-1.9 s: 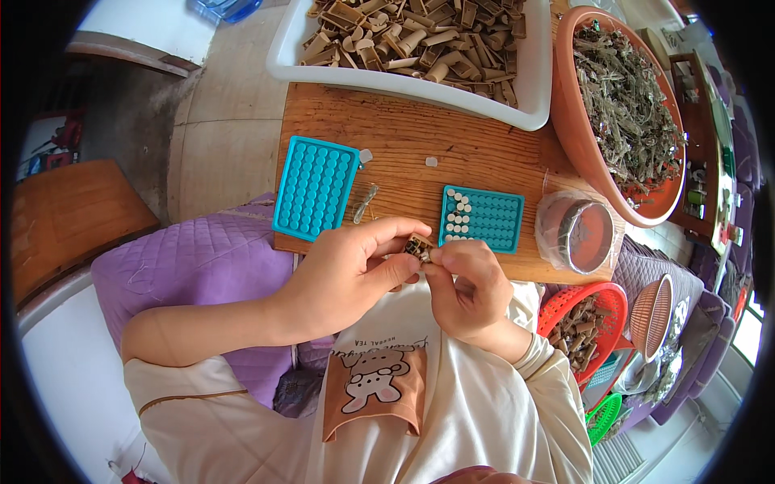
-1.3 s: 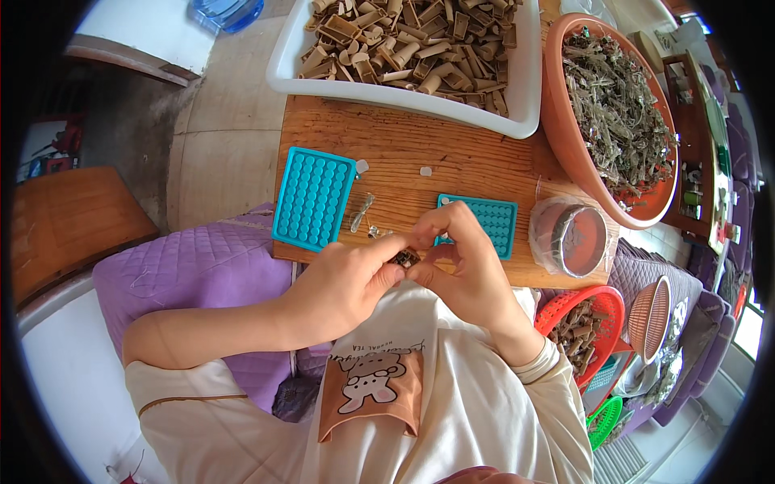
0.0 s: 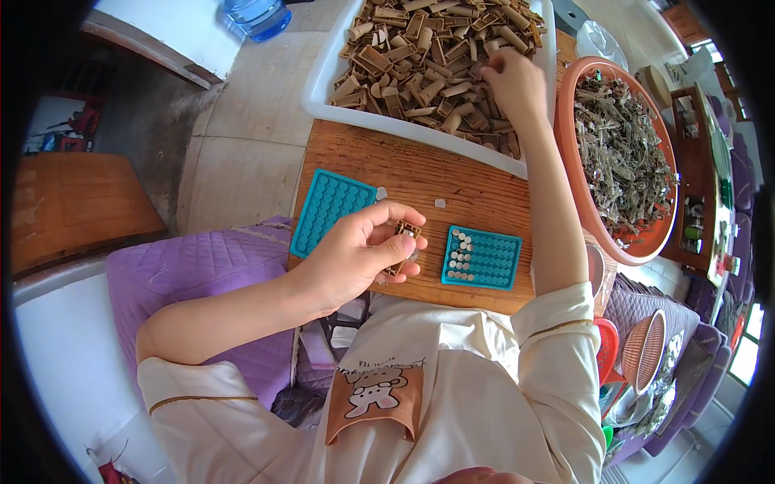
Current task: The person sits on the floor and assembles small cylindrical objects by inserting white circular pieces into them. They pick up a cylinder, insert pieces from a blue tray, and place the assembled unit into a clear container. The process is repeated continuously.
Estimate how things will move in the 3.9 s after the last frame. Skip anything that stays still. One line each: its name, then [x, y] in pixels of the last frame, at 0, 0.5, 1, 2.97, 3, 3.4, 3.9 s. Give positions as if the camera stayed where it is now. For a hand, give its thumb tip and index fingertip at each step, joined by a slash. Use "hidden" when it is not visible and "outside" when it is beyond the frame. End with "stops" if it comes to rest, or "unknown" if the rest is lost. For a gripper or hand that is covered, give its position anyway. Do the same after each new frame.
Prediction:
tan cork-shaped light casing: [402, 246] [403, 225] [405, 215] [413, 247] [421, 252] [418, 267] [413, 269]
tan half-cylinder cover: hidden [466, 205] [426, 225] [419, 250] [428, 255] hidden hidden
left hand: [417, 237]/[422, 227] [395, 214]/[409, 185] [410, 232]/[414, 193] [424, 268]/[434, 236] [426, 272]/[440, 239] [411, 273]/[428, 245] [410, 261]/[423, 240]
right hand: [489, 69]/[499, 68] [458, 230]/[464, 196] [415, 252]/[422, 224] [382, 270]/[378, 263] [390, 278]/[384, 269] [492, 297]/[491, 290] [567, 261]/[566, 259]

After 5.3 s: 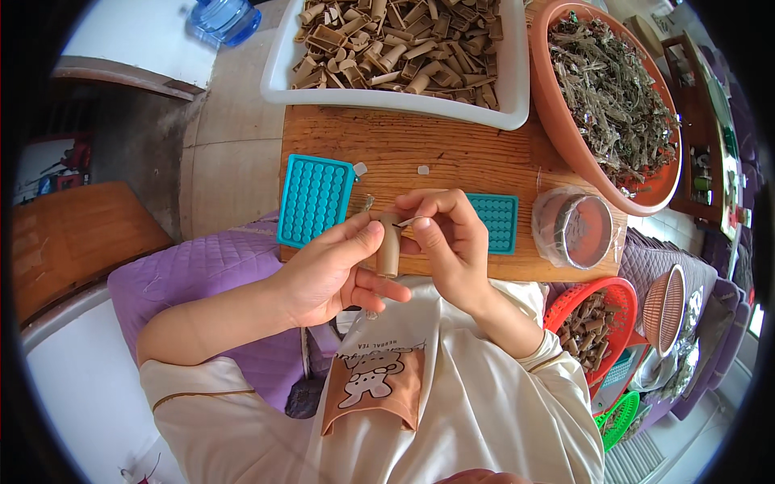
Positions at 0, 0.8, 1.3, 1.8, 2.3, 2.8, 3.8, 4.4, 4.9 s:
tan cork-shaped light casing: [387, 246] [378, 249] [375, 240] [366, 211] [419, 247] [402, 265] hidden hidden hidden
small clear plastic tab: [404, 223] [390, 227] [384, 222] hidden hidden hidden hidden hidden hidden
left hand: [373, 217]/[400, 221] [369, 225]/[387, 233] [366, 217]/[385, 218] [361, 202]/[374, 186] [402, 296]/[399, 264] [418, 326]/[411, 225] [403, 313]/[418, 282] [375, 225]/[402, 240] [357, 213]/[385, 240]
right hand: [415, 218]/[417, 217] [395, 230]/[394, 222] [392, 219]/[394, 214] [432, 195]/[421, 194] [457, 236]/[400, 233] [403, 280]/[383, 269] [569, 166]/[569, 148] [462, 25]/[450, 18] [388, 275]/[372, 264]

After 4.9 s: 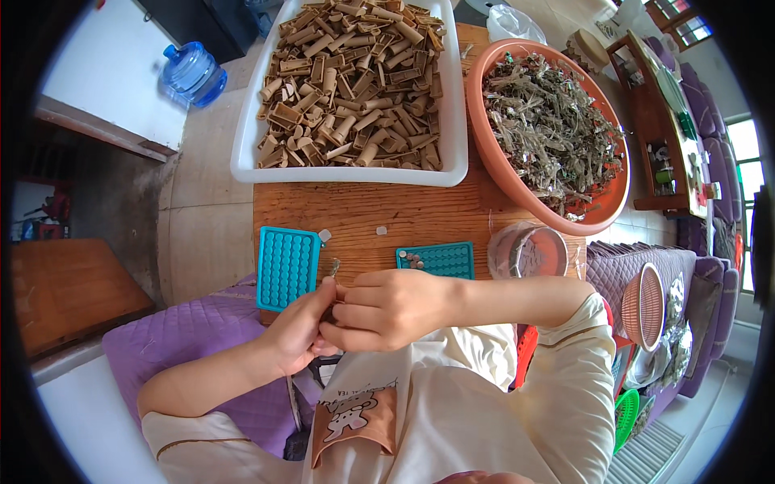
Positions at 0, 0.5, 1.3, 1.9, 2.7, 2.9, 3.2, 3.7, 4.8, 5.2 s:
tan cork-shaped light casing: [329, 315] [331, 317] [335, 320] [325, 300] [333, 299] [334, 299] [326, 288] [315, 273] [321, 274] [325, 269]
LED wire bundle with switch: hidden hidden hidden hidden [353, 303] [355, 308] [337, 297] [324, 286] [321, 275] [326, 276]
left hand: [325, 279]/[352, 300] [345, 290]/[361, 303] [336, 288]/[358, 312] [322, 273]/[352, 286] [341, 320]/[344, 268] [343, 322]/[346, 269] [335, 313]/[336, 253] [306, 267]/[323, 241] [313, 275]/[333, 251] [331, 283]/[340, 259]
right hand: [357, 330]/[342, 322] [650, 127]/[651, 126] [635, 147]/[632, 143] [654, 136]/[640, 114] [360, 310]/[368, 306] [358, 316]/[369, 311] [346, 309]/[344, 297] [350, 290]/[352, 276] [343, 300]/[340, 248] [330, 282]/[337, 257]

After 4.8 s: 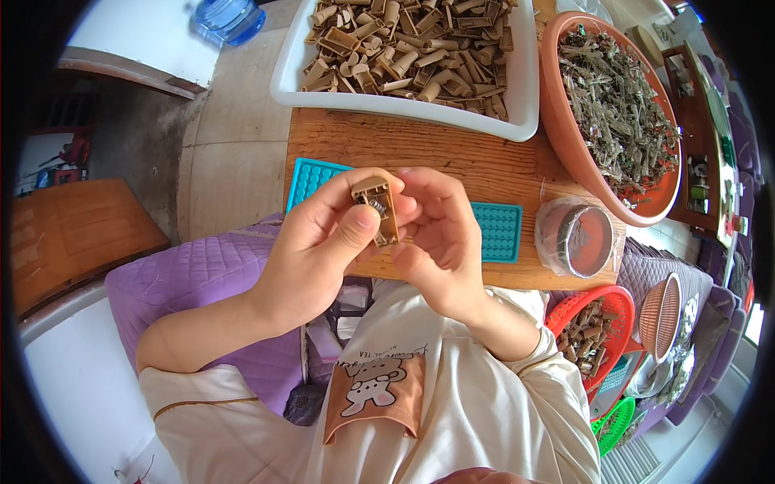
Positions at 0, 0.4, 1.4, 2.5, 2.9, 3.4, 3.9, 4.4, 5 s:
tan cork-shaped light casing: [377, 209] [376, 207] [407, 263] [408, 274] [412, 276] [416, 272] [407, 263] [406, 278] [415, 269]
silver button battery: hidden hidden hidden hidden [471, 211] [428, 273] hidden hidden hidden
silver button battery: hidden hidden hidden hidden hidden [469, 220] [469, 220] [452, 240] [426, 269]
left hand: [370, 208]/[393, 184] [386, 222]/[396, 196] [413, 258]/[424, 241] [410, 281]/[425, 269] [417, 280]/[429, 265] [418, 289]/[429, 261] [406, 280]/[419, 257] [413, 273]/[426, 267] [414, 283]/[428, 263]
right hand: [394, 245]/[401, 182] [377, 223]/[391, 195] [477, 254]/[486, 233] [472, 212]/[477, 197] [476, 214]/[481, 205] [430, 279]/[448, 277] [424, 271]/[430, 271] [479, 225]/[484, 215] [431, 276]/[444, 270]

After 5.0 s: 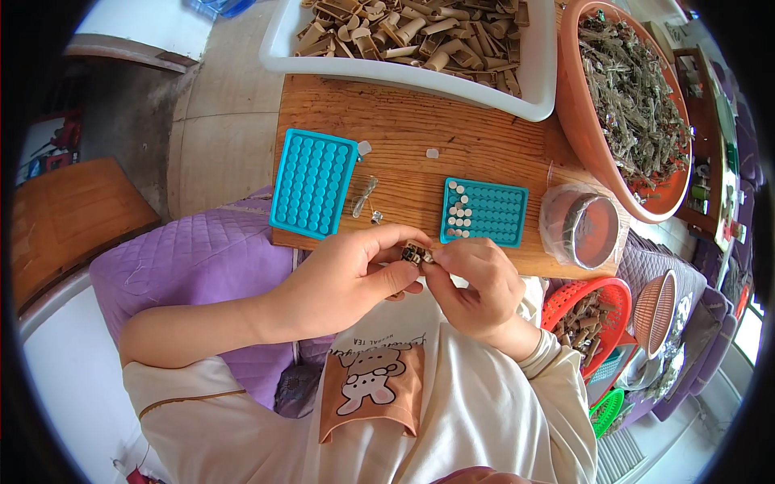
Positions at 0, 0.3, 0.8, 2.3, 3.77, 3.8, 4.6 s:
tan cork-shaped light casing: [414, 254] [411, 254] [401, 249] [365, 172] [343, 158] [345, 158] [370, 203]
tan half-cylinder cover: hidden hidden hidden [485, 46] [377, 158] [378, 158] [371, 211]
LED wire bundle with switch: hidden hidden hidden [365, 211] [314, 110] [312, 110] [321, 148]
left hand: [414, 270]/[429, 247] [408, 271]/[425, 246] [401, 265]/[406, 250] [347, 154]/[376, 132] [356, 191]/[354, 122] [356, 191]/[356, 123] [394, 231]/[386, 180]
right hand: [432, 262]/[448, 257] [429, 264]/[439, 265] [416, 260]/[419, 247] [491, 66]/[486, 41] [375, 194]/[379, 154] [373, 192]/[377, 155] [322, 235]/[320, 207]

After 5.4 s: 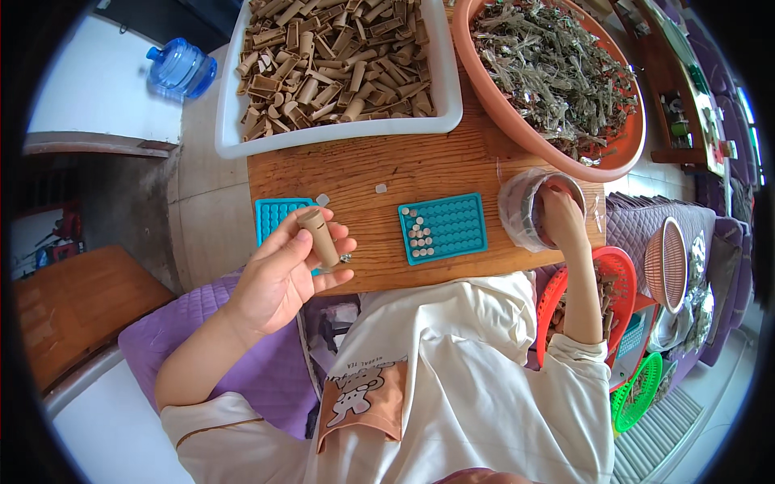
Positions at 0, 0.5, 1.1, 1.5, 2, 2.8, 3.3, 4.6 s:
tan cork-shaped light casing: [320, 238] [323, 243] [322, 235] [338, 253] [351, 271] [353, 274] [352, 274] hidden
LED wire bundle with switch: [344, 258] [325, 276] [336, 283] [341, 320] hidden hidden hidden hidden
small clear plastic tab: hidden hidden [558, 195] [488, 216] [356, 253] [364, 257] [362, 259] hidden
left hand: [305, 226]/[330, 215] [307, 226]/[333, 222] [299, 214]/[331, 213] [312, 226]/[351, 232] [334, 247]/[367, 245] [342, 254]/[365, 245] [344, 255]/[364, 249] [364, 308]/[371, 280]
right hand: [551, 206]/[544, 195] [547, 200]/[543, 190] [558, 201]/[558, 183] [392, 216]/[372, 209] [373, 255]/[367, 245] [372, 255]/[364, 250] [371, 256]/[364, 250] [598, 246]/[584, 223]

